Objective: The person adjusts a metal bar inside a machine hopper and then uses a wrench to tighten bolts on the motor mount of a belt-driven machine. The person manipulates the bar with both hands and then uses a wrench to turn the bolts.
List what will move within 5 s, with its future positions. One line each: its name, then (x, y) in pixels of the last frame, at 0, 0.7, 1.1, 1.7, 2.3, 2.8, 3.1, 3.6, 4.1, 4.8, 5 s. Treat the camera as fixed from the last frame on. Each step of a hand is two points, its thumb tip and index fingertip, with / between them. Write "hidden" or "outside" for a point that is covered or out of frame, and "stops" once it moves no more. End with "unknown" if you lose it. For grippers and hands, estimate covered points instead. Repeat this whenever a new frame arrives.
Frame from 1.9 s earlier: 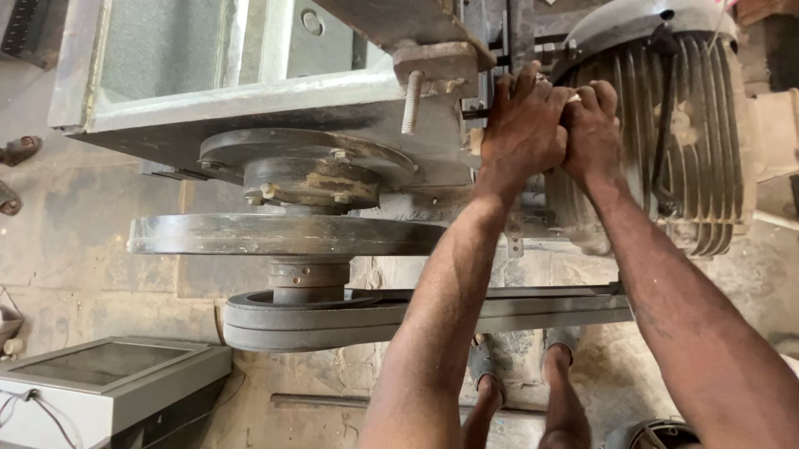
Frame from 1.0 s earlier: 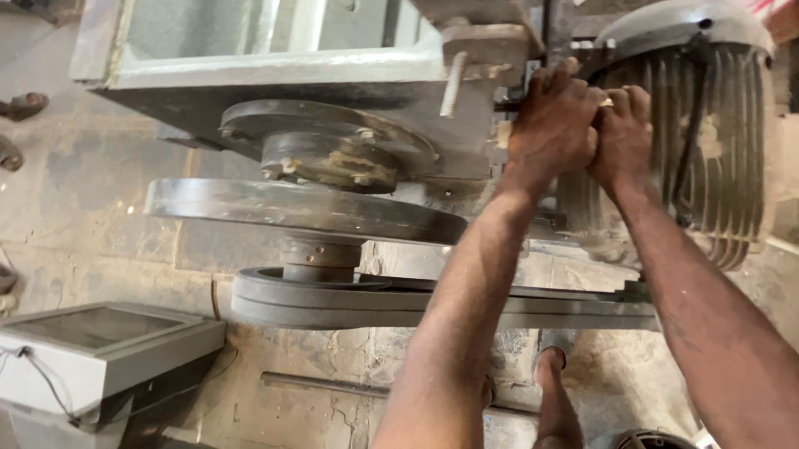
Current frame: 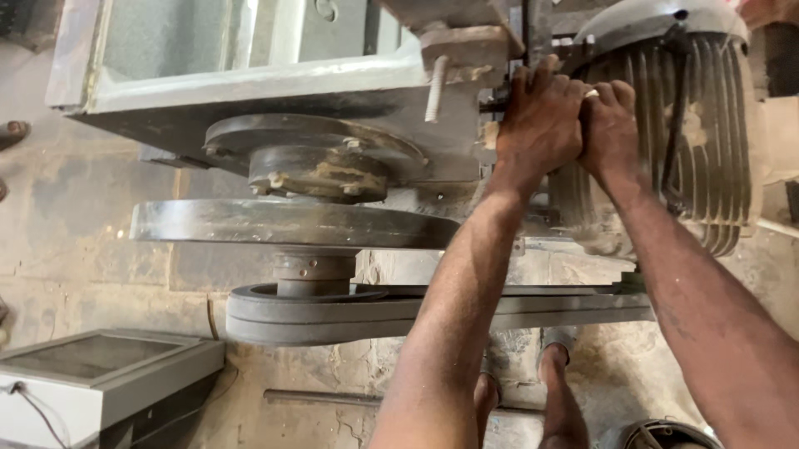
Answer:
left hand: (574, 108)/(585, 86) (577, 105)/(575, 86) (578, 109)/(580, 80) (586, 100)/(592, 76) (585, 88)/(591, 66) (572, 101)/(581, 57) (571, 92)/(579, 41) (561, 93)/(573, 53) (562, 90)/(577, 49) (564, 68)/(580, 29) (556, 76)/(566, 49)
right hand: (579, 122)/(580, 107) (575, 125)/(581, 111) (584, 120)/(587, 103) (594, 110)/(599, 92) (593, 98)/(595, 73) (587, 112)/(584, 88) (597, 100)/(593, 91) (602, 90)/(611, 83) (601, 81)/(609, 80) (577, 85)/(579, 80) (585, 83)/(583, 81)

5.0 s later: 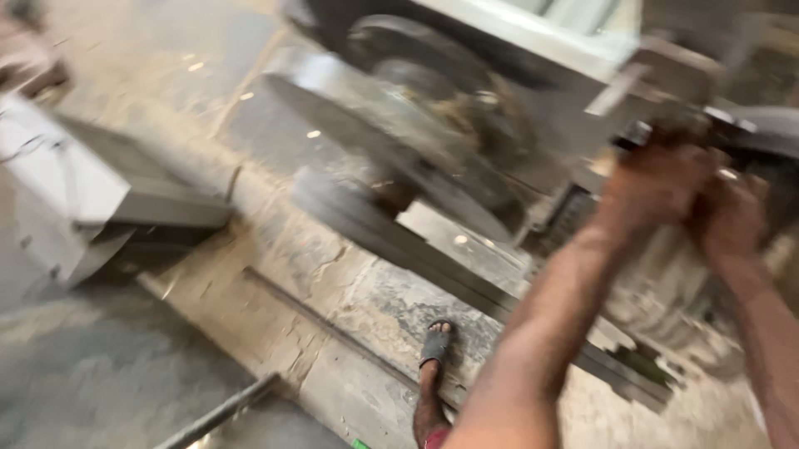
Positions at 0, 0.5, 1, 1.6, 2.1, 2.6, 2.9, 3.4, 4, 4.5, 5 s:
left hand: (700, 176)/(723, 158) (711, 192)/(727, 173) (686, 199)/(707, 174) (675, 205)/(693, 171) (674, 201)/(683, 172) (676, 199)/(683, 172) (675, 203)/(688, 174) (675, 205)/(690, 171) (671, 207)/(684, 171) (671, 210)/(679, 175) (665, 202)/(697, 171)
right hand: (697, 197)/(697, 195) (696, 197)/(701, 185) (691, 202)/(702, 180) (676, 200)/(690, 177) (671, 199)/(690, 179) (674, 198)/(688, 177) (671, 198)/(687, 180) (671, 201)/(689, 176) (672, 203)/(690, 180) (672, 204)/(688, 182) (663, 206)/(703, 178)

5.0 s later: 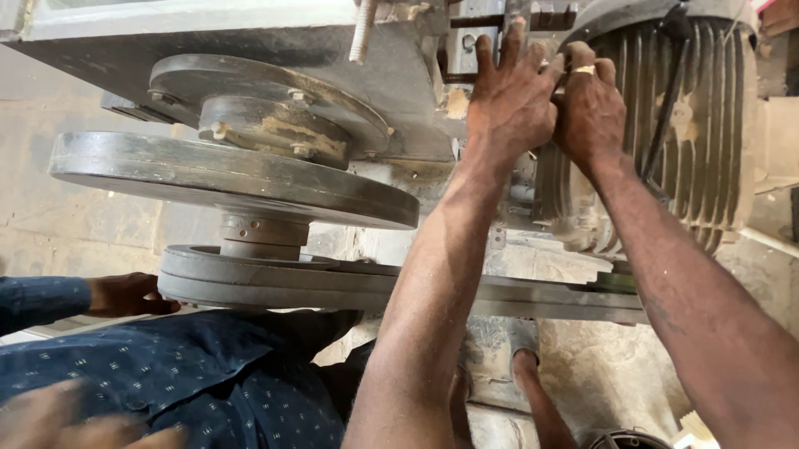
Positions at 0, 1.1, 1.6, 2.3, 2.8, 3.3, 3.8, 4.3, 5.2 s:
left hand: (541, 99)/(560, 47) (543, 98)/(566, 55) (545, 97)/(564, 60) (556, 105)/(569, 63) (553, 107)/(568, 65) (556, 110)/(571, 65) (556, 115)/(572, 69) (562, 110)/(574, 63) (562, 122)/(570, 82)
right hand: (554, 100)/(576, 51) (557, 99)/(567, 66) (563, 99)/(571, 58) (567, 98)/(570, 69) (569, 96)/(570, 66) (569, 98)/(572, 70) (570, 103)/(575, 69) (570, 103)/(575, 64) (574, 110)/(577, 70)

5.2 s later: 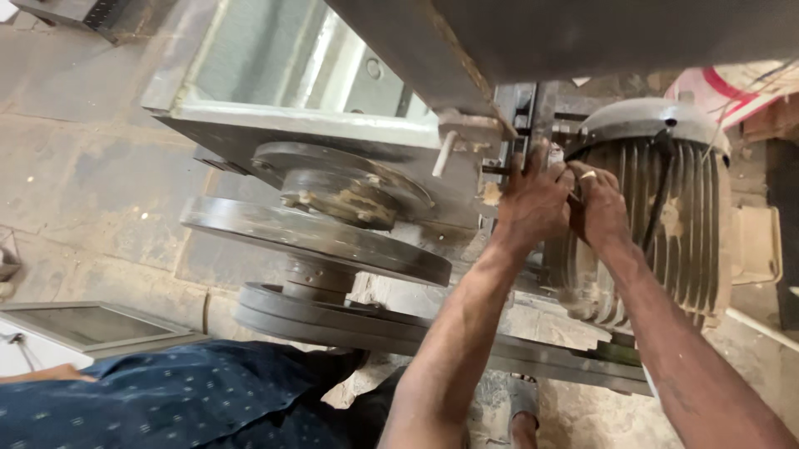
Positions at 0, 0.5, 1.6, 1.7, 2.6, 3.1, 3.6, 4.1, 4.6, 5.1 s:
steel rotor with blade bar: (343, 69) (343, 69) (343, 69) (343, 69) (343, 69) (343, 69) outside outside outside outside
small white tube with orange tip: (556, 156) hidden (314, 74) (308, 72) hidden hidden outside (278, 3) outside outside
left hand: (561, 201)/(568, 173) (549, 223)/(562, 187) (306, 78)/(307, 78) (300, 76)/(304, 77) (262, 85)/(273, 79) (254, 35)/(273, 15) outside outside outside outside
right hand: (570, 193)/(572, 164) (551, 188)/(552, 162) (298, 41)/(322, 54) (294, 40)/(318, 50) (292, 54)/(315, 70) (268, 29)/(292, 33) (262, 38)/(295, 44) (284, 53)/(317, 53) (270, 36)/(298, 42) (274, 36)/(309, 43)

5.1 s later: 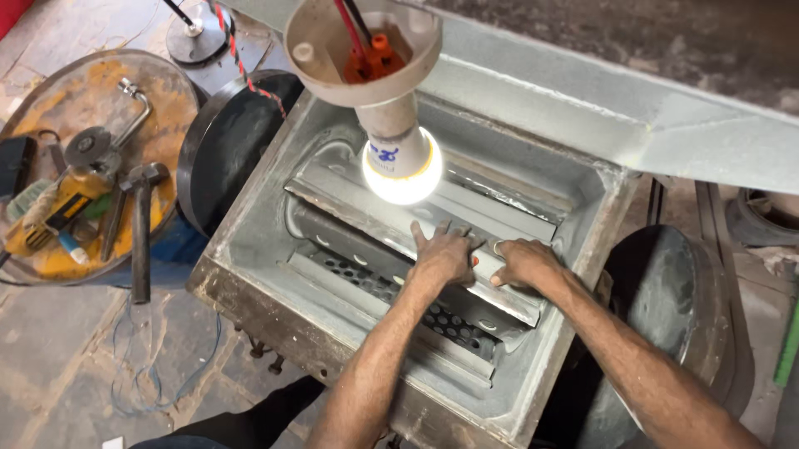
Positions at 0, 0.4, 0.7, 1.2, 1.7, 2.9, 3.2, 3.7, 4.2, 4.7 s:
left hand: (466, 282)/(480, 240) (466, 273)/(481, 241) (471, 273)/(483, 242) (467, 274)/(476, 240) (466, 281)/(483, 242) (472, 272)/(486, 241) stops

